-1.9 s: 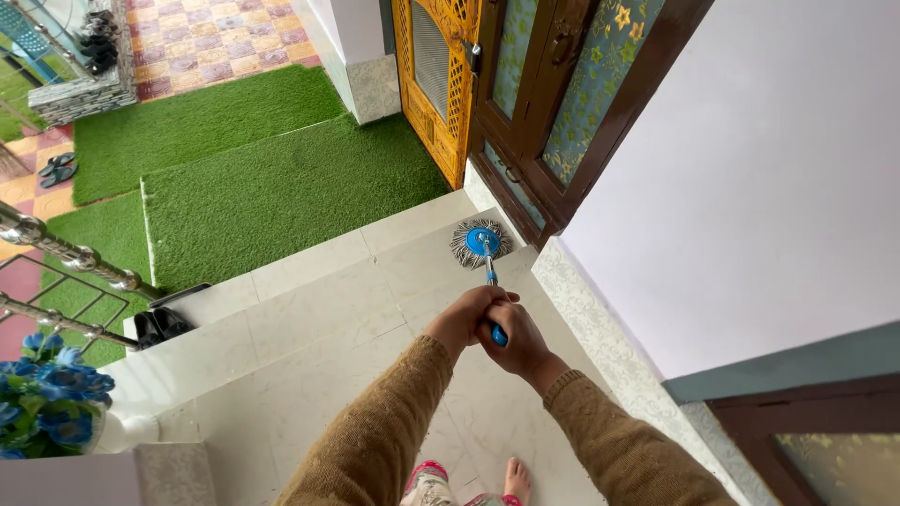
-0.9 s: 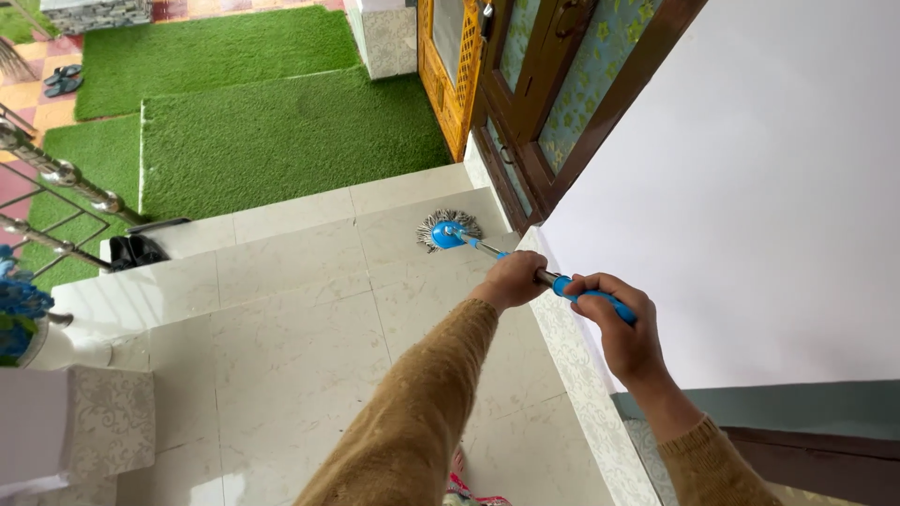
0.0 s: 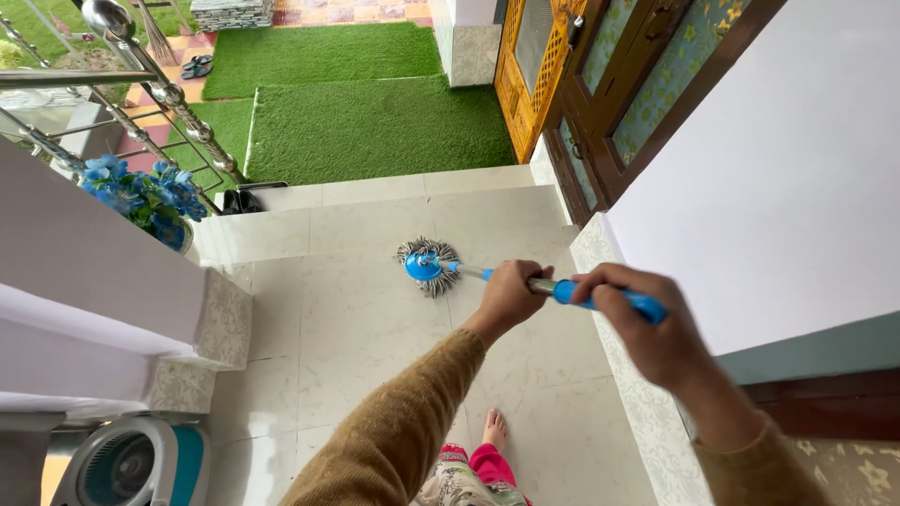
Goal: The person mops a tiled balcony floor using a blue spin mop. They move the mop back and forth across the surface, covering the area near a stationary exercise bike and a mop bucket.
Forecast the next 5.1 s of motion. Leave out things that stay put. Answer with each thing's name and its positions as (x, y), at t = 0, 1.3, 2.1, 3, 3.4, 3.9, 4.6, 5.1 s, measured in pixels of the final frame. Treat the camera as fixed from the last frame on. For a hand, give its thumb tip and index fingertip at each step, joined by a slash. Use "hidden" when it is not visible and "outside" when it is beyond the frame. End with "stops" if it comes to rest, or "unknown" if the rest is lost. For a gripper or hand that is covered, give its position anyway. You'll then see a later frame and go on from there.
blue spin mop: (487, 274) (496, 430) (348, 499) outside outside outside outside outside
left hand: (552, 275)/(541, 288) (526, 422)/(520, 425) (438, 490)/(422, 490) outside outside/(257, 494) outside outside outside
right hand: (596, 293)/(577, 305) outside outside outside outside outside outside outside

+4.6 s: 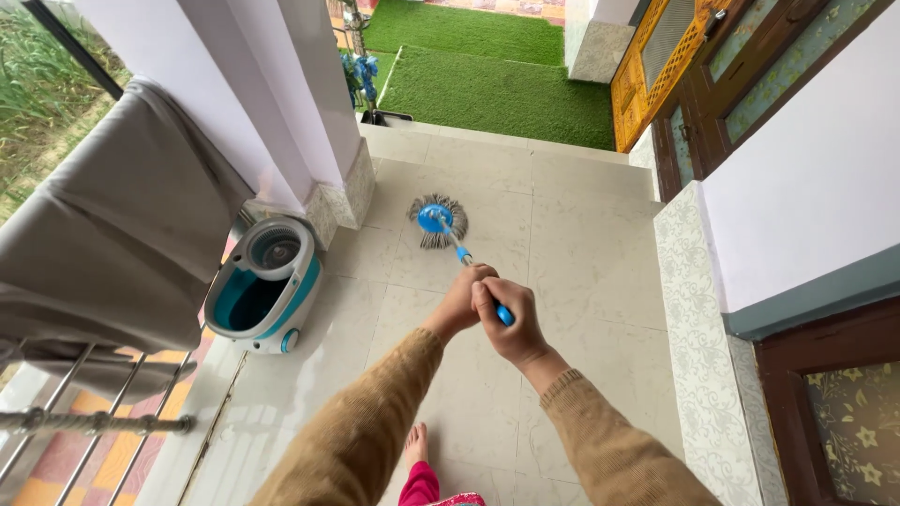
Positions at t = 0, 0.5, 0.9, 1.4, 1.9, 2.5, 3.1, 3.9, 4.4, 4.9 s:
blue spin mop: (463, 254) (468, 301) (467, 335) (466, 409) (494, 474) (564, 469) (598, 458) (586, 486) outside outside
left hand: (494, 296)/(497, 289) (502, 331)/(504, 331) (504, 376)/(512, 361) (494, 453)/(506, 433) outside outside outside outside outside outside
right hand: (479, 284)/(478, 310) (468, 324)/(472, 362) (469, 389)/(469, 422) (440, 495)/outside outside outside outside outside outside outside

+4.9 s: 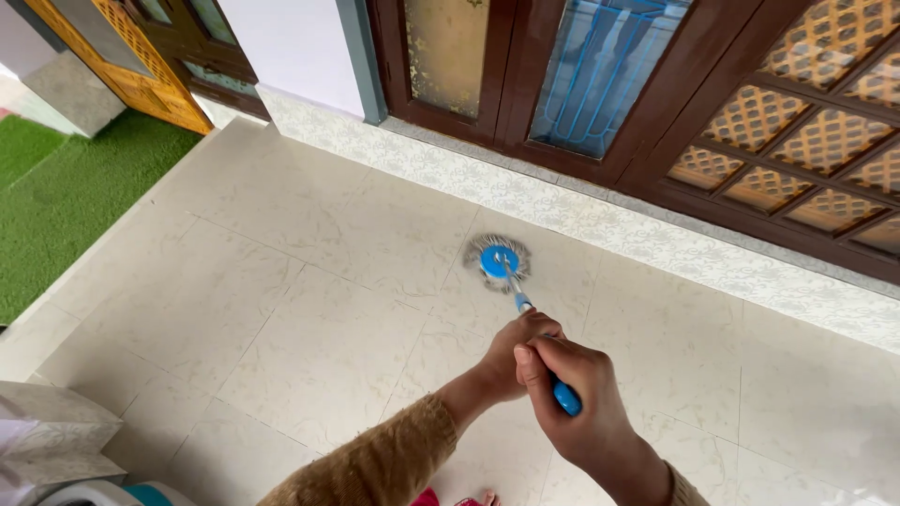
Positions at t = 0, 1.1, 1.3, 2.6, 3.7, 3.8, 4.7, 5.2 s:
blue spin mop: (522, 299) (611, 363) (647, 385) outside outside outside outside outside
left hand: (556, 358)/(551, 358) (598, 405)/(593, 413) (634, 431)/(627, 438) (855, 490)/(877, 478) outside outside outside outside
right hand: (524, 353)/(532, 388) (553, 410)/(566, 446) (603, 431)/(620, 479) outside outside outside outside outside

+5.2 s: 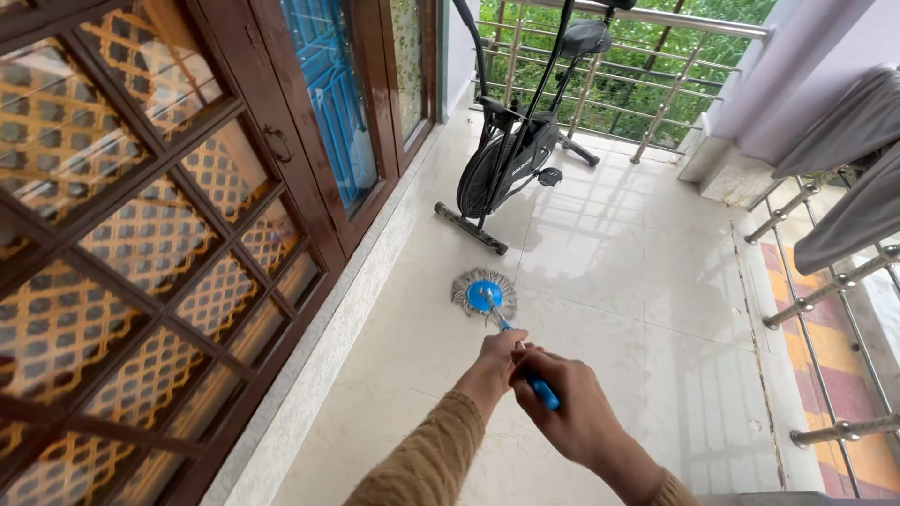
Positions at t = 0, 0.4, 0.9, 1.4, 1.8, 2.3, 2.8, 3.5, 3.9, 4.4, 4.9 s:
blue spin mop: (503, 325) (487, 290) (474, 298) (429, 274) (456, 263) (437, 203) (408, 182) (384, 207) (376, 244) (450, 271) (481, 234)
left hand: (527, 333)/(526, 341) (510, 327)/(499, 321) (506, 320)/(492, 318) (452, 301)/(459, 305) (472, 289)/(473, 281) (469, 240)/(475, 237) (443, 219)/(445, 223) (414, 256)/(417, 262) (440, 288)/(435, 286) (477, 326)/(474, 328) (510, 285)/(508, 286)
right hand: (522, 384)/(514, 387) (504, 350)/(491, 343) (509, 355)/(504, 360) (461, 340)/(455, 343) (484, 313)/(471, 301) (469, 226)/(462, 230) (414, 194)/(417, 196) (361, 220)/(366, 237) (392, 226)/(396, 260) (429, 295)/(433, 317) (486, 246)/(481, 264)

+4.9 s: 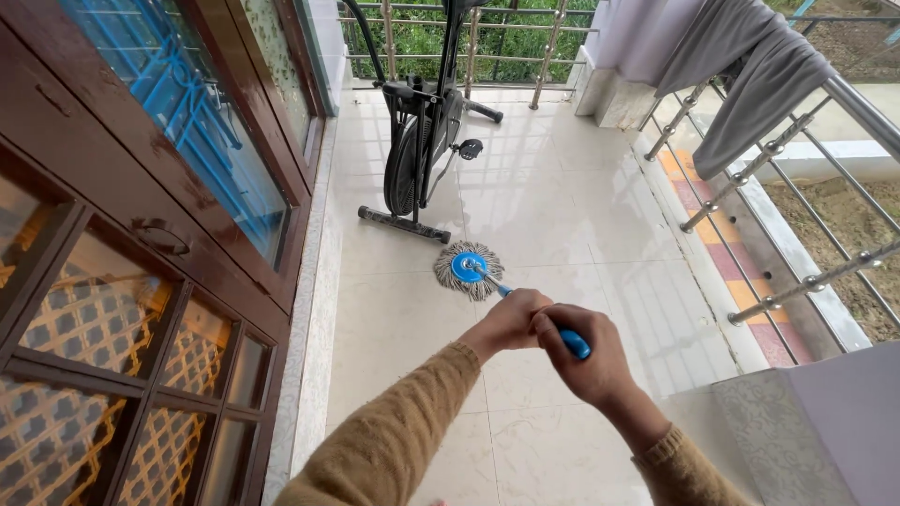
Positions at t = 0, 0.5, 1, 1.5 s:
blue spin mop: (502, 290) (377, 305) (275, 237) (287, 194)
left hand: (543, 329)/(541, 330) (357, 304)/(387, 287) (245, 158)/(243, 156) (199, 101)/(207, 120)
right hand: (538, 320)/(537, 341) (308, 294)/(310, 273) (111, 134)/(122, 92) (144, 83)/(160, 67)

